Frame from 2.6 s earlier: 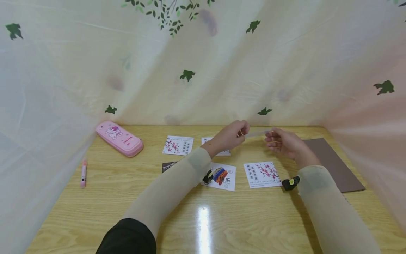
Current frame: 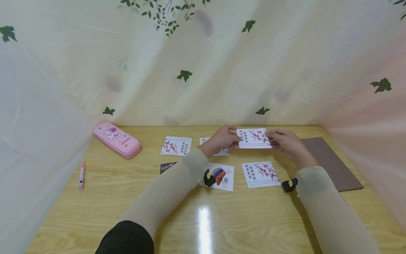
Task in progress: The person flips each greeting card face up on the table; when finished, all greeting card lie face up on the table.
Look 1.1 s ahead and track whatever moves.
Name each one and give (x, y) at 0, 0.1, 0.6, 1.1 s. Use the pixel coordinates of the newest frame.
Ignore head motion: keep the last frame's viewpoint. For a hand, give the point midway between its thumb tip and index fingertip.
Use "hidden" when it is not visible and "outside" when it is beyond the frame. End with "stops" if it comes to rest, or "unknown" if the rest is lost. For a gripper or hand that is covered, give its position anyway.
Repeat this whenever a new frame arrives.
left hand: (240, 134) (239, 134) (239, 142) (240, 140)
right hand: (265, 134) (265, 135) (262, 145) (262, 146)

